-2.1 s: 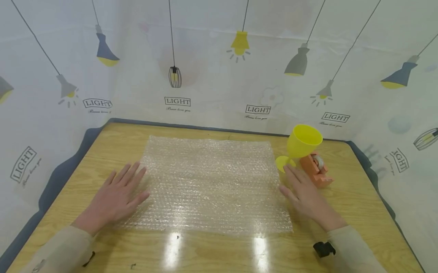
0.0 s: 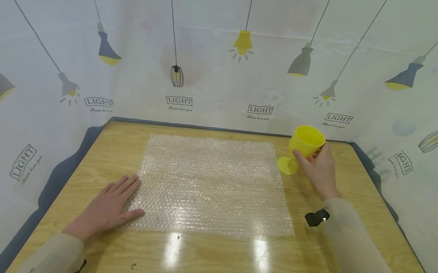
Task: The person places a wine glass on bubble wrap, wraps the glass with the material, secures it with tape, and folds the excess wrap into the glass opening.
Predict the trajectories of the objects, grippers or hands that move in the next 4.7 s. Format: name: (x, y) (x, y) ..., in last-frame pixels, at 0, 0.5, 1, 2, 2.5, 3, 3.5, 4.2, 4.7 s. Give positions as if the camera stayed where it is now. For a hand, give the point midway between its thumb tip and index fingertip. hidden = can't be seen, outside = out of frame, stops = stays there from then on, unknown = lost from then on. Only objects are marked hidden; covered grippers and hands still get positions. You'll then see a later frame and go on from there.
yellow plastic wine glass: (302, 147) (303, 147) (307, 146) (292, 151) (285, 154) (277, 155) (268, 155) (249, 157) (240, 158)
right hand: (302, 145) (304, 143) (308, 142) (293, 150) (286, 154) (278, 154) (267, 154) (250, 155) (241, 156)

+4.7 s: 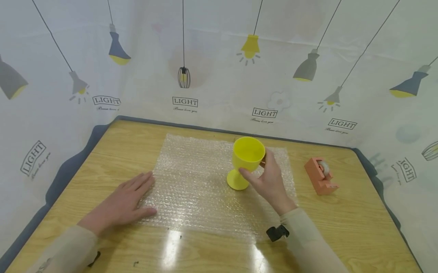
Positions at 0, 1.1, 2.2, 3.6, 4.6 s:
yellow plastic wine glass: (246, 159) (223, 165) (191, 173) (170, 181) (168, 181)
right hand: (247, 157) (225, 163) (194, 170) (179, 168) (173, 171)

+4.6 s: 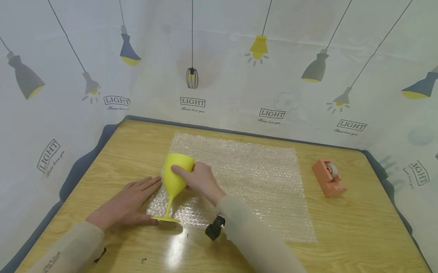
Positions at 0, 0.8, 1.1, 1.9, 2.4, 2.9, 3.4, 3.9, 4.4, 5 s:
yellow plastic wine glass: (175, 180) (174, 180) (173, 180) (174, 180) (177, 181) (182, 182) (186, 182) (191, 182) (194, 183) (197, 183)
left hand: (164, 197) (159, 190) (158, 174) (164, 170) (168, 168) (172, 169) (177, 171) (183, 170) (189, 170) (190, 170)
right hand: (181, 170) (179, 170) (179, 171) (181, 169) (186, 165) (193, 169) (199, 170) (205, 170) (208, 171) (210, 170)

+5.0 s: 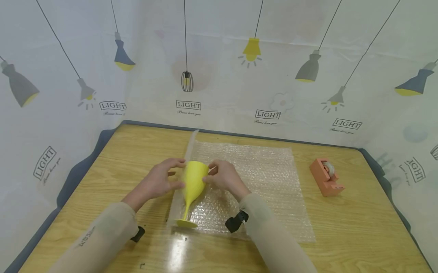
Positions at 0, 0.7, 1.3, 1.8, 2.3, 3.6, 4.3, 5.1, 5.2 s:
yellow plastic wine glass: (194, 186) (199, 187) (203, 187) (205, 188) (206, 187) (213, 188) (216, 189) (221, 190) (222, 190)
left hand: (187, 173) (195, 174) (203, 175) (207, 174) (201, 169) (214, 171) (221, 173) (228, 174) (229, 174)
right hand: (207, 172) (206, 174) (207, 176) (211, 178) (215, 179) (226, 173) (229, 176) stops

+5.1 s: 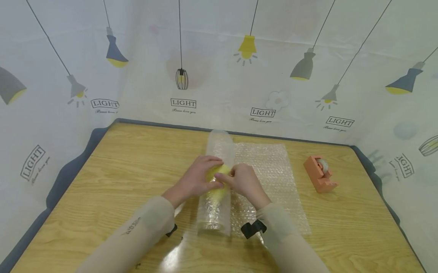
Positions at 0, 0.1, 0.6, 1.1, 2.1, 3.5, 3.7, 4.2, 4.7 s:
yellow plastic wine glass: (217, 188) (218, 188) (220, 188) (223, 188) (228, 189) (232, 190) stops
left hand: (224, 172) (225, 172) (216, 168) (220, 172) (228, 173) (238, 177) (238, 177) (224, 173) (223, 176)
right hand: (224, 178) (224, 177) (227, 179) (231, 180) (235, 183) (236, 180) (236, 181) (241, 182) (241, 180)

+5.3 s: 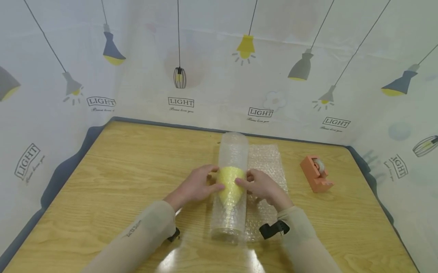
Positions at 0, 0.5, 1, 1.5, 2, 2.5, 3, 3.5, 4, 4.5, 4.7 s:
left hand: (222, 175) (221, 174) (220, 174) (225, 175) (230, 176) (235, 177) (234, 175) (228, 177) (229, 179) (224, 179) (224, 179)
right hand: (239, 177) (237, 182) (234, 184) (240, 183) (238, 183) (240, 185) (243, 186) (248, 186) (246, 184) (240, 183) (241, 186)

